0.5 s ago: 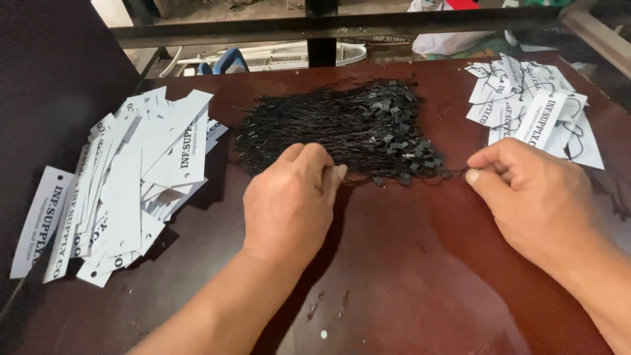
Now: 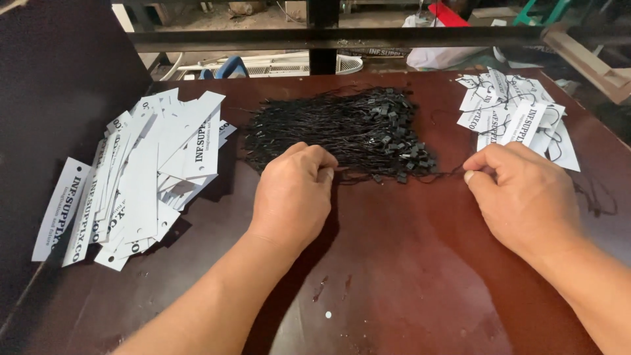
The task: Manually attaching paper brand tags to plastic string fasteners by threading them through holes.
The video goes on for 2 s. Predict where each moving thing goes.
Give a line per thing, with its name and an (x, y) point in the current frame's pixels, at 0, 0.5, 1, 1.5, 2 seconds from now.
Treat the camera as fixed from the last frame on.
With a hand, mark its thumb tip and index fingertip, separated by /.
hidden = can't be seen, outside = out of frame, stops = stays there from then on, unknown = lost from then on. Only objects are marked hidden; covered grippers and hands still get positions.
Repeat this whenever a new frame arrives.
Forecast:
black string fastener: (345, 177) (341, 182) (336, 187) (332, 191) (322, 184)
left hand: (324, 171)/(333, 172) (331, 182)/(335, 181) (340, 172)/(322, 170) (326, 182)/(329, 176) (265, 163)/(256, 154)
right hand: (481, 175)/(471, 176) (365, 182)/(336, 155) (344, 196)/(326, 172) (335, 194)/(335, 198) (363, 162)/(364, 178)

